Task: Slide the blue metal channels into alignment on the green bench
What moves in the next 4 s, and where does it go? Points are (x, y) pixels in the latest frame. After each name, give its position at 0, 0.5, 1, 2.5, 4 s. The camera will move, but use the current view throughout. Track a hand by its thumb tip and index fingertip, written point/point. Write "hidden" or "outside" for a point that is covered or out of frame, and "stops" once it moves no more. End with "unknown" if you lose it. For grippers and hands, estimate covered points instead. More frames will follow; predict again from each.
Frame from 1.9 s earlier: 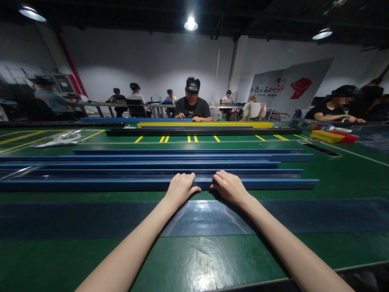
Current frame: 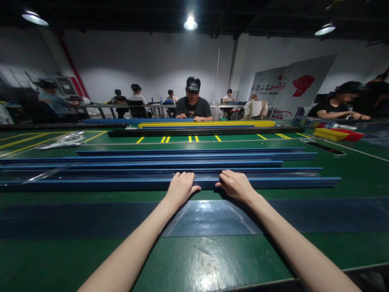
long blue metal channel: (163, 180) (175, 179) (178, 180) stops
right hand: (217, 183)/(223, 183) (232, 181)/(236, 183) (234, 181)/(237, 183) (224, 184)/(223, 178) (224, 183)/(224, 179)

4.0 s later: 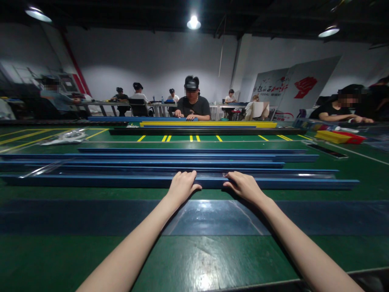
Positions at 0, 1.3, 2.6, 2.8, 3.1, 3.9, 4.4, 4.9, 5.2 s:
long blue metal channel: (181, 178) (180, 178) (182, 179) (182, 179) (183, 179) (184, 178) (184, 178) (185, 179) (196, 178)
right hand: (224, 183)/(225, 179) (225, 183)/(230, 184) (225, 184)/(230, 184) (224, 184)/(230, 184) (224, 184)/(227, 182) (216, 185)/(212, 178) (215, 183)/(216, 179) (217, 182)/(221, 181) (227, 181)/(232, 182)

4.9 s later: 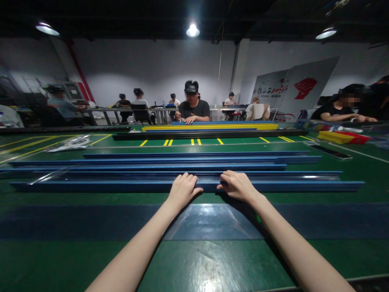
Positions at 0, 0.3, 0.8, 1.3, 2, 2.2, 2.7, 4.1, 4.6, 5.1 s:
long blue metal channel: (187, 182) (198, 182) (201, 182) (200, 182) (220, 181) stops
right hand: (218, 185)/(223, 184) (228, 184)/(234, 185) (228, 187)/(233, 185) (217, 185)/(223, 184) (231, 183)/(237, 184) (230, 184)/(235, 184) (228, 186)/(229, 185) (225, 185)/(222, 179) stops

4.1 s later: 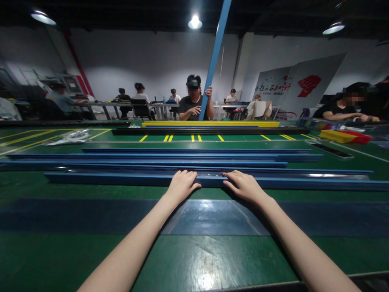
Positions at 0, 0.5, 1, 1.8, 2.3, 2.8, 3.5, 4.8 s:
long blue metal channel: (222, 178) (222, 178) (220, 178) (220, 178) (220, 178) (219, 178) (235, 178) (252, 179)
right hand: (225, 182)/(223, 176) (225, 182)/(222, 176) (226, 182)/(223, 177) (226, 182)/(218, 177) (227, 182)/(220, 180) (216, 180)/(218, 181) (233, 180)/(236, 182) (231, 180)/(236, 181)

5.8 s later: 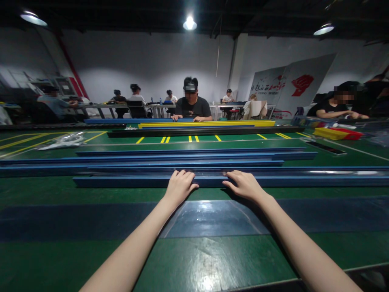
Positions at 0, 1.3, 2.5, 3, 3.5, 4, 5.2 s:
long blue metal channel: (252, 177) (252, 177) (253, 177) (252, 177) (253, 177) (258, 177) (272, 178)

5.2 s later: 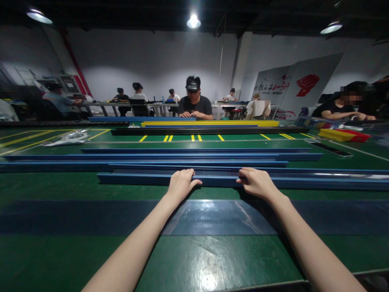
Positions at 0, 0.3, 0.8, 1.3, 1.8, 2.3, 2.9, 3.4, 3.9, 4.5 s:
right hand: (240, 179)/(243, 182) (233, 180)/(238, 179) (223, 182)/(225, 179) (224, 181)/(224, 179) (224, 181)/(224, 178) (223, 181)/(224, 178) (224, 181)/(223, 178) (223, 182)/(224, 179) (224, 181)/(223, 178) (220, 182)/(221, 178)

